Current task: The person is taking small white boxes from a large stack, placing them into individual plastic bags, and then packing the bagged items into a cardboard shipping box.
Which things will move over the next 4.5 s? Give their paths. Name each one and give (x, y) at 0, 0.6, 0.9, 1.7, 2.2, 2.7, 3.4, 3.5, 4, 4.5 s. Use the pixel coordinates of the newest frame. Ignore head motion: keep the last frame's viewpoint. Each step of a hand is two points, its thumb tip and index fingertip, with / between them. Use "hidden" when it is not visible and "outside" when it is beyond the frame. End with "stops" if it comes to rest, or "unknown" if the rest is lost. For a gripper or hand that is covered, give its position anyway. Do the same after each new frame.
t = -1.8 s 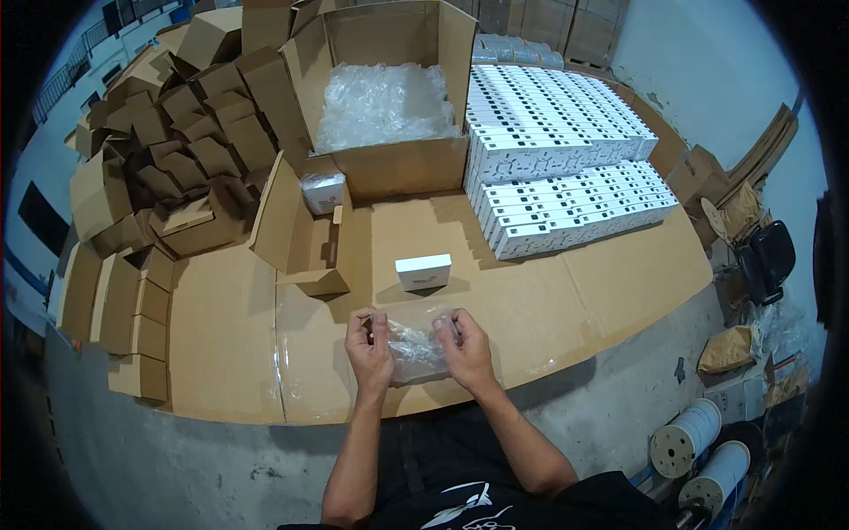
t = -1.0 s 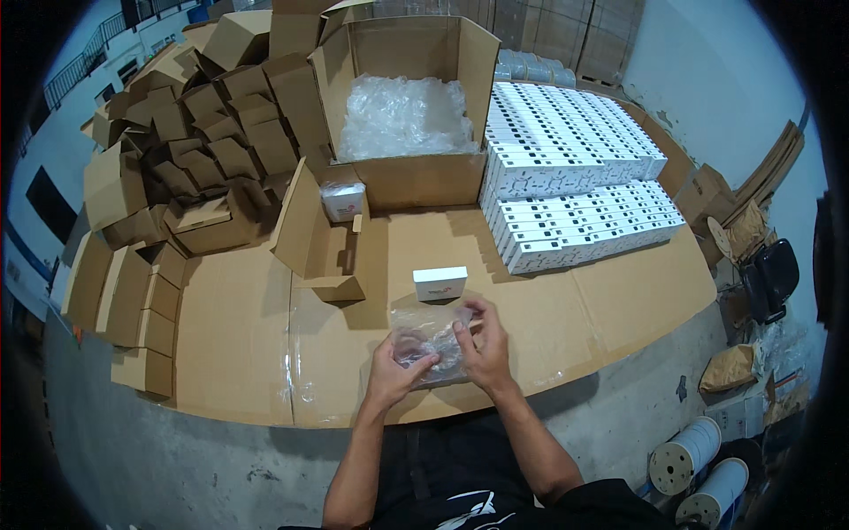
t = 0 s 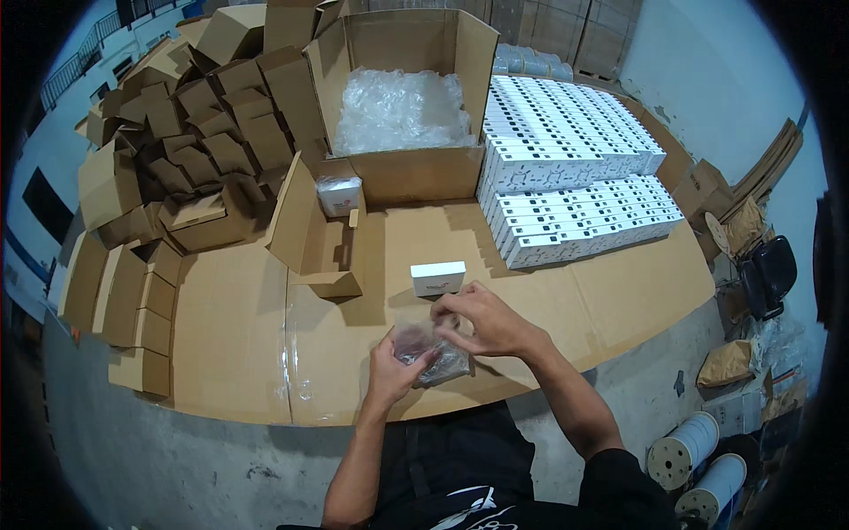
clear plastic bag: (431, 351) (432, 344) (435, 351) (428, 329) (428, 332) (433, 331) (434, 338) (435, 334) (436, 324) (437, 313)
small white box: (438, 278) (438, 278) (438, 278) (449, 267) (442, 274) (438, 301) (432, 303) (433, 310) (436, 327) (436, 314)
left hand: (436, 352)/(422, 332) (444, 364)/(422, 334) (446, 367)/(426, 336) (437, 355)/(413, 329) (437, 355)/(412, 323) (440, 355)/(417, 326) (409, 315)/(415, 312) (410, 313)/(416, 309) (402, 306)/(413, 296) (405, 310)/(406, 296)
right hand: (444, 328)/(440, 319) (441, 329)/(429, 323) (440, 337)/(435, 335) (468, 274)/(470, 253) (470, 279)/(482, 262) (461, 290)/(465, 277) (450, 311)/(443, 311) (453, 309)/(444, 309) (462, 297)/(445, 290) (466, 294)/(449, 281)

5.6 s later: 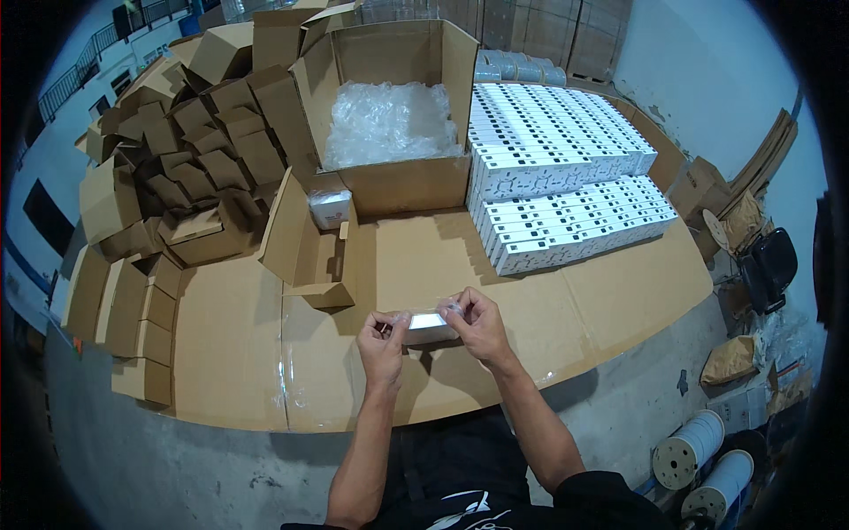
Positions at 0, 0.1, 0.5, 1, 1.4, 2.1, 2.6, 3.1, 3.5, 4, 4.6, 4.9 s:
clear plastic bag: (426, 326) (427, 323) (424, 322) (426, 324) (426, 318) (338, 188) (330, 200) (327, 207) (335, 216) (332, 210) stops
small white box: (426, 327) (427, 324) (425, 323) (426, 324) (426, 318) (340, 186) (331, 198) (327, 207) (335, 217) stops
left hand: (406, 316)/(395, 321) (406, 313)/(393, 314) (403, 310)/(390, 298) (415, 327)/(415, 312) (417, 331)/(407, 308) (419, 354)/(408, 329) (418, 354)/(408, 331) (418, 354)/(409, 329) (419, 356)/(410, 331) (407, 353)/(401, 330) (403, 343)/(398, 329) (403, 341)/(399, 327)
right hand: (444, 310)/(448, 308) (446, 305)/(448, 296) (443, 326)/(439, 306) (446, 323)/(445, 308) (449, 313)/(447, 303) (370, 197)/(367, 186) (359, 198)/(356, 187) (349, 204)/(347, 195) (350, 213)/(351, 209) (472, 194)/(475, 161) (609, 174)/(615, 150) (615, 179)/(618, 158)

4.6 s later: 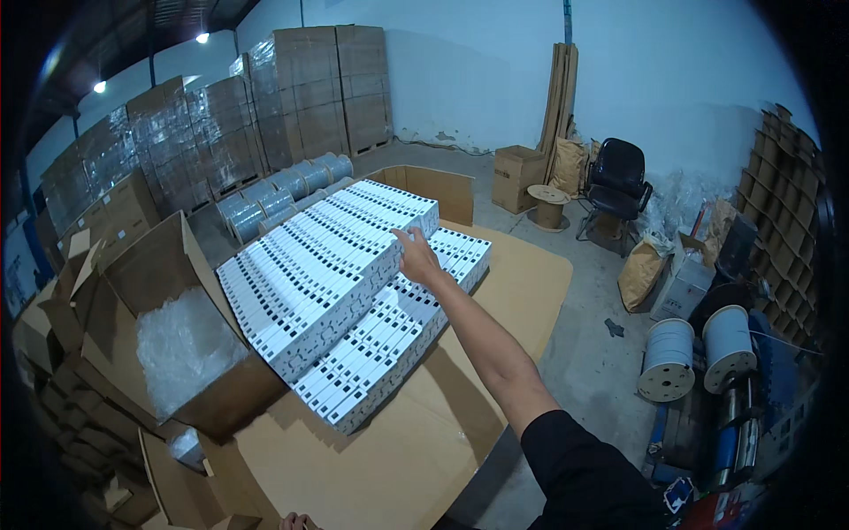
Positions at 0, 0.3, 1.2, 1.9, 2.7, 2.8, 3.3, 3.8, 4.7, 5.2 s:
small white box: (402, 246) (399, 252) (315, 429) (288, 479) (295, 488) (295, 488) (288, 493) stops
clear plastic bag: hidden hidden hidden hidden hidden hidden hidden hidden (164, 275) (255, 477)
left hand: outside/(304, 521) (314, 529)/(304, 520) (307, 520)/(290, 507) (291, 491)/(276, 482) (302, 499)/(284, 484) (304, 499)/(284, 485) (290, 508)/(269, 493) (194, 342)/(183, 331) (161, 268)/(156, 268) (233, 473)/(234, 470)
right hand: (402, 257)/(395, 230) (411, 257)/(402, 236) (344, 421)/(325, 404) (318, 475)/(310, 467) (328, 477)/(325, 463) (328, 478)/(326, 463) (354, 487)/(337, 470) (358, 496)/(344, 475) (345, 495)/(333, 469) (350, 474)/(344, 462)

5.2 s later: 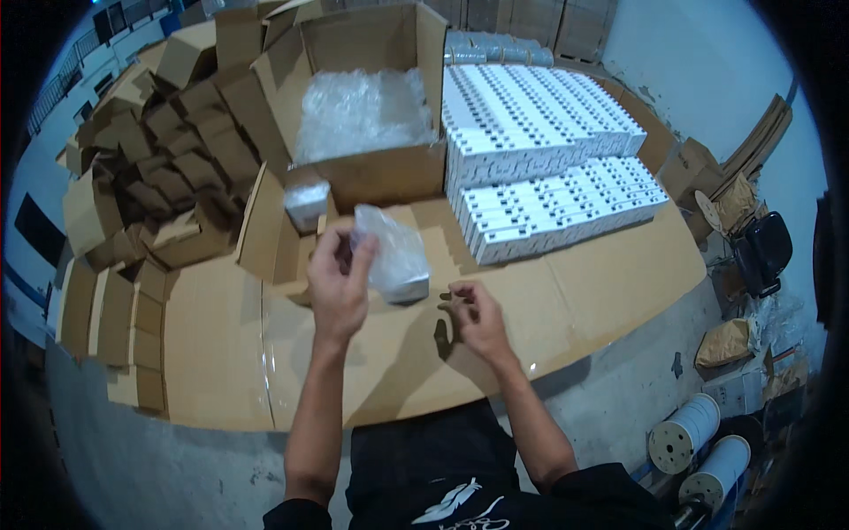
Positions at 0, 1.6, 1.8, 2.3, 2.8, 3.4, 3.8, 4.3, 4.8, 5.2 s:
clear plastic bag: (390, 249) (405, 359) (410, 365) (408, 366) (403, 359) (402, 355) (401, 359) (403, 358) (407, 356) (408, 349)
left hand: (371, 233)/(369, 233) (365, 328)/(372, 335) (371, 335)/(375, 340) (373, 334)/(376, 337) (367, 332)/(371, 336) (411, 369)/(396, 344) (412, 372)/(400, 351) (414, 370)/(402, 348) (421, 373)/(400, 343) (417, 371)/(395, 345)
right hand: (453, 304)/(454, 291) (433, 336)/(431, 349) (439, 331)/(436, 333) (433, 352)/(433, 338) (437, 330)/(439, 332) (444, 327)/(437, 337) (425, 333)/(421, 314) (422, 336)/(421, 325) (409, 363)/(396, 343) (438, 284)/(421, 255)

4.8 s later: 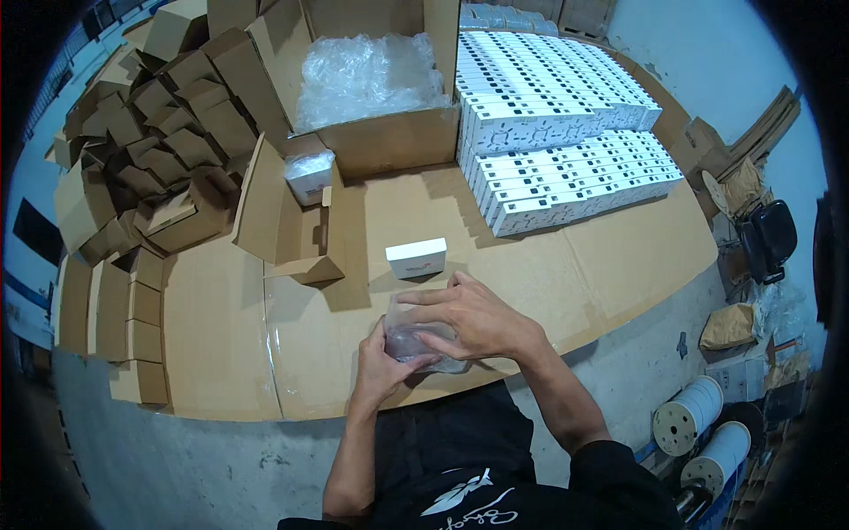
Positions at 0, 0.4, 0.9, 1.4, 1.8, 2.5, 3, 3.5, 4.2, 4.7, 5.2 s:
small white box: (417, 258) (417, 258) (428, 247) (425, 250) (420, 286) (424, 288) (425, 310) stops
clear plastic bag: (422, 334) (421, 326) (416, 317) (416, 319) (419, 321) (423, 308) stops
left hand: (436, 352)/(412, 320) (431, 350)/(408, 322) (426, 338)/(401, 311) (426, 338)/(402, 310) (425, 336)/(400, 312) (403, 296)/(403, 285) (388, 284)/(396, 272) (381, 288)/(388, 271) (403, 304)/(401, 302) (402, 290)/(378, 281) (410, 306)/(424, 289)
right hand: (425, 343)/(410, 321) (457, 256)/(437, 225) (451, 252)/(447, 234) (460, 253)/(469, 241) (450, 271)/(454, 260) (436, 291)/(428, 277) (447, 272)/(421, 274) (440, 282)/(427, 268) (450, 299)/(455, 300) (456, 300)/(459, 276) (447, 307)/(441, 284)

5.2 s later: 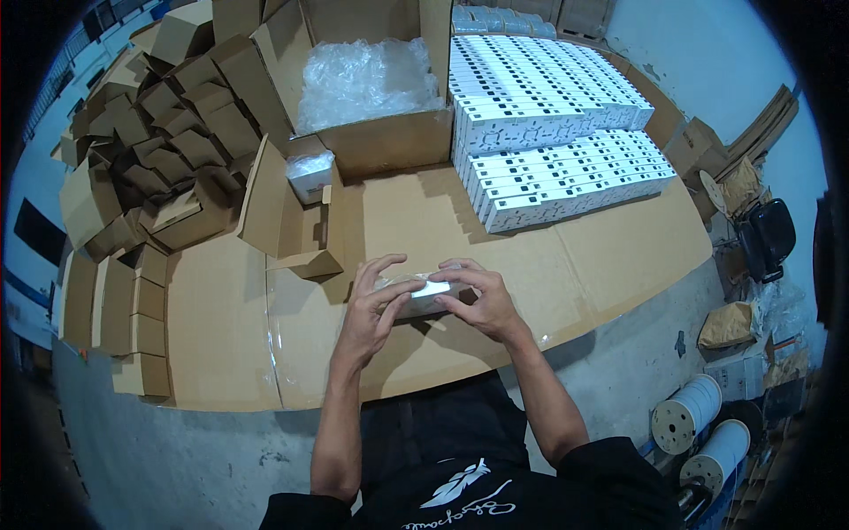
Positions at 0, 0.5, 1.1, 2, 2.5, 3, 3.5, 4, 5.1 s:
small white box: (422, 297) (419, 299) (424, 230) (313, 174) (311, 183) (312, 186) hidden hidden hidden
clear plastic bag: (419, 295) (419, 299) (419, 230) (310, 175) (309, 181) (312, 182) hidden hidden hidden
left hand: (405, 298)/(419, 281) (410, 304)/(408, 289) (415, 319)/(396, 288) (404, 316)/(397, 296) (404, 316)/(395, 296) (403, 316)/(395, 296) (395, 316)/(391, 297) (390, 313)/(381, 300) (377, 316)/(372, 302)
right hand: (441, 299)/(435, 277) (441, 303)/(441, 286) (448, 240)/(444, 228) (338, 169)/(334, 159) (334, 183)/(328, 172) (333, 178)/(328, 157) (521, 129)/(523, 104) (631, 136)/(641, 114) (651, 134)/(651, 121)

